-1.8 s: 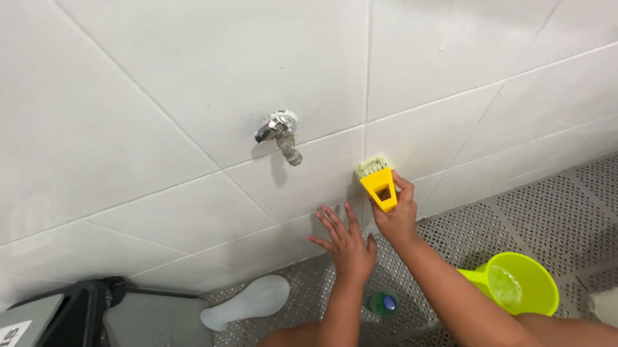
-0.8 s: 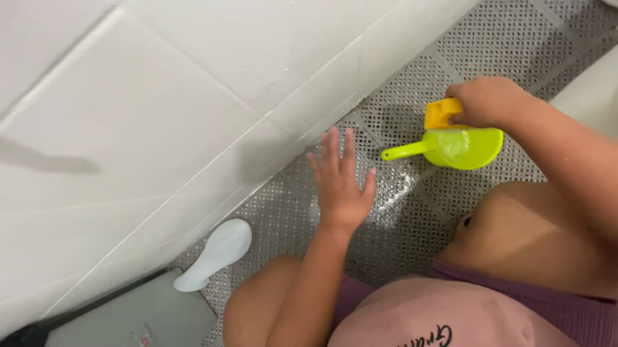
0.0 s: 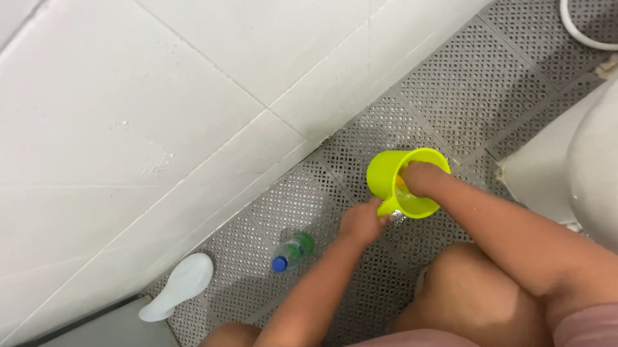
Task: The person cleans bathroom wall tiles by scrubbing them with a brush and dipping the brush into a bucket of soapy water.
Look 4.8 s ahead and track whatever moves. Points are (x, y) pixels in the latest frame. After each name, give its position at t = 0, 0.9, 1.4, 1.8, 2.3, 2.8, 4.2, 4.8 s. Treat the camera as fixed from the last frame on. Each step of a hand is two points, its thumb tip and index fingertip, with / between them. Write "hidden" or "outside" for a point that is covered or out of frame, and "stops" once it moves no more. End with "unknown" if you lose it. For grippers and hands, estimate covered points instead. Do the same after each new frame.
yellow scrub brush: (401, 180) (357, 122) (356, 89) (351, 110) (349, 110) (364, 99) (341, 114) (341, 76)
lime green water dipper: (409, 182) (341, 193) (309, 224) (309, 218) stops
left hand: (390, 219)/(379, 208) (325, 234)/(315, 235) (299, 269)/(289, 256) (304, 250)/(282, 217) (332, 244)/(300, 191) stops
right hand: (411, 186)/(408, 180) (345, 132)/(365, 128) (352, 93)/(361, 101) (347, 104)/(343, 107) (350, 103)/(346, 103) (365, 92)/(361, 90) (340, 109)/(333, 107) (332, 86)/(345, 87)

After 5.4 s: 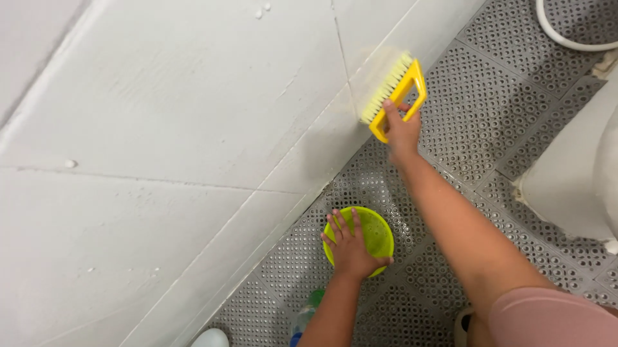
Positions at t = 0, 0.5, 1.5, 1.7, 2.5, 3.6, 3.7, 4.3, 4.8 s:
yellow scrub brush: (396, 98) (395, 101) (407, 87) (397, 71) (391, 89) (381, 184) (382, 202) (366, 233) (242, 310)
lime green water dipper: (361, 240) (361, 240) (361, 240) (361, 240) (361, 240) (368, 226) (369, 225) (353, 242) (241, 331)
left hand: (391, 263)/(350, 208) (392, 262)/(349, 208) (393, 262)/(350, 209) (393, 260)/(350, 207) (390, 256)/(347, 204) (376, 260)/(361, 254) (380, 256)/(376, 254) (361, 281)/(339, 273) outside
right hand: (388, 102)/(398, 104) (388, 102)/(395, 107) (398, 83)/(406, 93) (383, 92)/(399, 84) (383, 87)/(382, 92) (375, 185)/(377, 169) (381, 207)/(374, 190) (347, 236)/(343, 220) (278, 315)/(266, 288)

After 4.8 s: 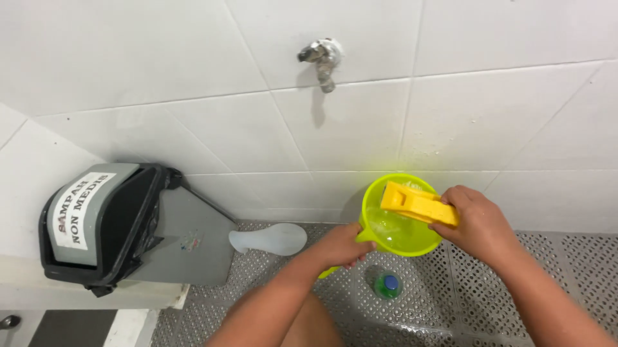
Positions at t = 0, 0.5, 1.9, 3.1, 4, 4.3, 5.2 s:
yellow scrub brush: (417, 204) (388, 159) (398, 172) (344, 161) (371, 164) (414, 117) (336, 138)
lime green water dipper: (402, 216) (361, 225) (340, 253) (339, 241) stops
left hand: (375, 244)/(370, 241) (334, 244)/(334, 243) (307, 257)/(308, 250) (356, 179)/(333, 169) (376, 179)/(364, 160) (407, 151)/(404, 124) (348, 155)/(318, 138)
right hand: (434, 225)/(446, 203) (372, 173)/(395, 163) (379, 178)/(407, 168) (406, 253)/(421, 210) (423, 276)/(419, 237) (424, 272)/(423, 233) (408, 273)/(404, 239)

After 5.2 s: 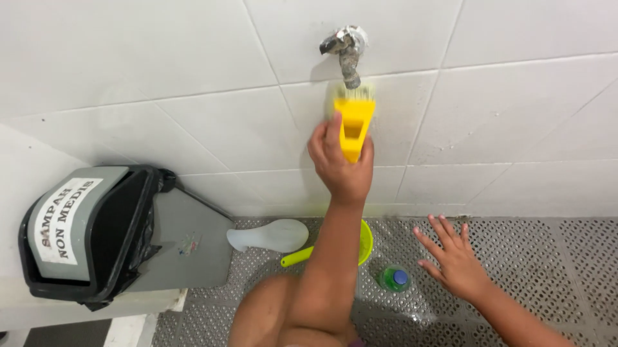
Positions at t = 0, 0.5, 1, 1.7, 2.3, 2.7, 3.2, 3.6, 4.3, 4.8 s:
yellow scrub brush: (354, 122) (338, 102) (331, 104) (320, 136) (313, 149) (249, 134) (234, 128) (291, 119) (177, 113) (247, 114)
left hand: (365, 141)/(337, 122) (354, 127)/(316, 107) (351, 125)/(315, 111) (341, 142)/(304, 133) (329, 149)/(298, 138) (268, 139)/(225, 131) (253, 136)/(213, 128) (293, 134)/(259, 113) (206, 114)/(155, 113) (267, 126)/(224, 118)
right hand: (419, 261)/(415, 228) (411, 262)/(408, 226) (409, 265)/(406, 229) (406, 267)/(401, 232) (410, 262)/(404, 227) (428, 243)/(430, 210) (408, 243)/(408, 210) (405, 242)/(402, 209) (419, 236)/(420, 204) (425, 230)/(428, 197)

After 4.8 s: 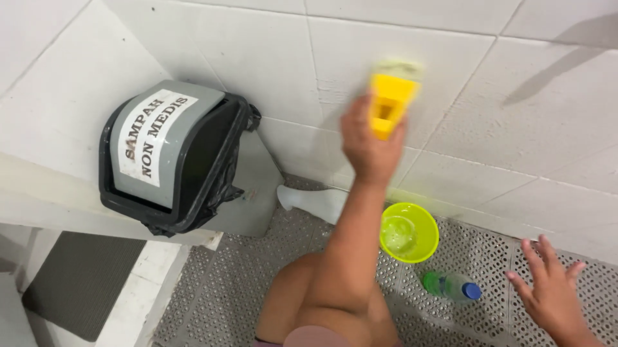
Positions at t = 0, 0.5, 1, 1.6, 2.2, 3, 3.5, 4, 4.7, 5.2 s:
yellow scrub brush: (391, 99) (380, 145) (395, 167) (378, 183) (378, 193) (394, 186) (416, 211) (474, 257) (458, 217) (476, 219)
left hand: (400, 118)/(369, 96) (397, 153)/(358, 137) (399, 158)/(358, 161) (365, 170)/(351, 181) (364, 180)/(354, 194) (378, 177)/(369, 189) (404, 205)/(383, 200) (431, 253)/(426, 228) (383, 242)/(387, 230) (381, 249)/(386, 235)
right hand: (510, 277)/(526, 244) (481, 277)/(493, 245) (500, 282)/(516, 250) (540, 294)/(567, 262) (509, 297)/(525, 263) (506, 292)/(523, 258) (453, 297)/(450, 266) (478, 278)/(484, 266) (444, 235)/(455, 231) (456, 237)/(465, 231)

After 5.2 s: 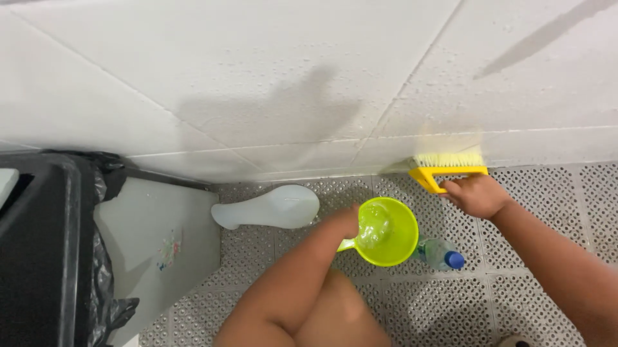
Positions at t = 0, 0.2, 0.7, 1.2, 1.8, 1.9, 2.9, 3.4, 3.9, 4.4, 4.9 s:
yellow scrub brush: (448, 171) (367, 173) (379, 172) (412, 173) (367, 172) (355, 170) (374, 172) (362, 172) (357, 174) (375, 178) (403, 170)
left hand: (355, 225)/(356, 205) (371, 222)/(361, 201) (358, 231)/(355, 194) (325, 247)/(345, 223) (347, 229)/(354, 198) (348, 230)/(355, 199) (356, 219)/(360, 188) (354, 218)/(355, 186) (344, 215)/(341, 183) (340, 214)/(332, 184) (320, 213)/(307, 185)
right hand: (431, 198)/(439, 188) (362, 205)/(373, 197) (373, 203)/(383, 194) (403, 202)/(404, 185) (365, 197)/(360, 183) (363, 196)/(359, 186) (374, 201)/(375, 190) (365, 200)/(366, 193) (358, 203)/(363, 192) (367, 209)/(370, 192) (394, 202)/(403, 189)

